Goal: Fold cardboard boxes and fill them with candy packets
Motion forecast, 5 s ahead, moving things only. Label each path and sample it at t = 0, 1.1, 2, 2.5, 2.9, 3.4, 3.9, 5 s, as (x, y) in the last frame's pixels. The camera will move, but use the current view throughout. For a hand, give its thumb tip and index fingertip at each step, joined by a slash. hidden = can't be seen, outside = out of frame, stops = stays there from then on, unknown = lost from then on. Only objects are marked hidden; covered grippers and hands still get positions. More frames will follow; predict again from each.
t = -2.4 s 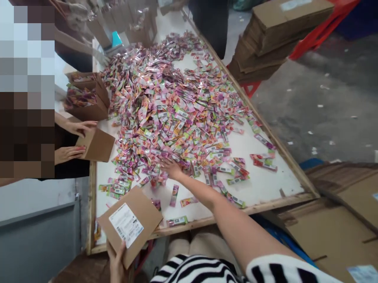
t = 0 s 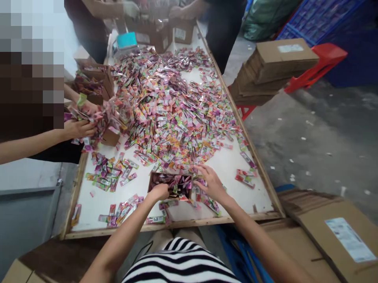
brown cardboard box with label: (171, 187) (160, 183) (161, 185) (166, 179) (165, 180) (160, 179) (161, 177) (157, 194)
handful of candy packets: hidden (181, 160) (165, 181) (167, 178) (167, 178) hidden hidden hidden
left hand: (171, 191)/(169, 193) (170, 195)/(168, 182) (159, 185)/(159, 184) (152, 181)/(149, 178) (144, 190)/(148, 192) (158, 188)/(158, 185) (170, 184)/(168, 178) (148, 189)/(149, 180)
right hand: (195, 185)/(191, 172) (186, 167)/(186, 164) (167, 185)/(167, 185) (215, 168)/(218, 167) unknown

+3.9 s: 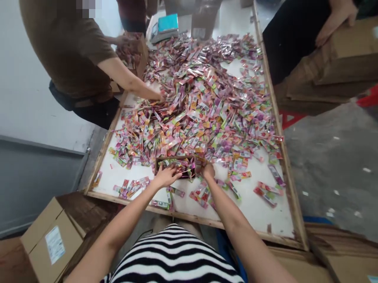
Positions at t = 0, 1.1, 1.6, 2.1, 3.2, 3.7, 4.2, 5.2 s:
brown cardboard box with label: (175, 167) (168, 180) (64, 197) (66, 188) hidden (90, 220) (90, 220) hidden
brown cardboard box with label: (295, 269) hidden (134, 179) hidden hidden outside (146, 235) (172, 203)
left hand: (181, 176)/(180, 170) (160, 175)/(162, 166) (72, 187)/(79, 182) (62, 181)/(57, 181) (285, 277)/(283, 262) (245, 212)/(238, 203) (130, 191)/(131, 181) (155, 196)/(159, 189)
right hand: (202, 168)/(207, 165) (189, 175)/(190, 180) (104, 189)/(106, 190) (143, 197)/(147, 198) outside outside (168, 240)/(186, 218) (185, 195)/(191, 192)

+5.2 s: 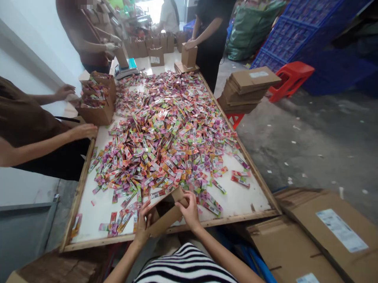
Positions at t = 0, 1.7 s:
brown cardboard box with label: (167, 212) (160, 203)
left hand: (149, 214)/(152, 206) (160, 219)/(155, 203)
right hand: (177, 202)/(182, 198) (190, 156)/(191, 150)

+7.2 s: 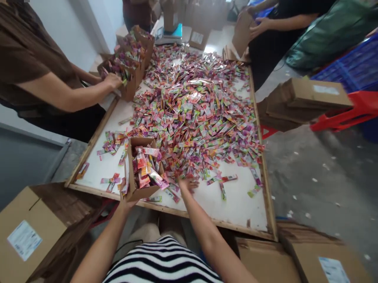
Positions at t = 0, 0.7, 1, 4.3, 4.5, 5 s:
brown cardboard box with label: (144, 168) (157, 168) (147, 169) (103, 181) (111, 179) (111, 179)
brown cardboard box with label: (266, 262) (266, 262) (266, 262) (266, 262) (266, 262) (270, 282)
left hand: (127, 179)/(135, 175) (141, 172)/(149, 170) (130, 176)/(139, 175) (66, 188)/(73, 184) (115, 192)/(118, 184) (264, 259)/(264, 246)
right hand: (179, 171)/(190, 171) (153, 162)/(157, 154) (155, 169)/(154, 165) (101, 193)/(118, 182) (147, 198)/(148, 192) unknown

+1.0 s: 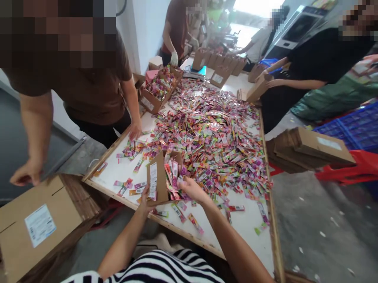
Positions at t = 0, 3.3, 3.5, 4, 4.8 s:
brown cardboard box with label: (164, 179) (125, 180) (133, 180) stops
left hand: (149, 182)/(155, 184) (99, 179)/(102, 177) (146, 192)/(147, 186) outside outside/(309, 272)
right hand: (179, 180)/(178, 177) (125, 191)/(137, 186) (165, 207)/(165, 201) unknown

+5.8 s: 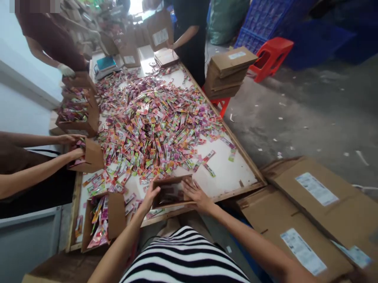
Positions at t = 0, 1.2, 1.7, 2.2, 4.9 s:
brown cardboard box with label: (172, 192) (179, 193) (176, 192) (150, 222) (161, 160)
right hand: (182, 206)/(180, 184) (184, 182)/(187, 175) (177, 167)/(183, 150) (146, 172)/(136, 169) (197, 131)/(199, 129)

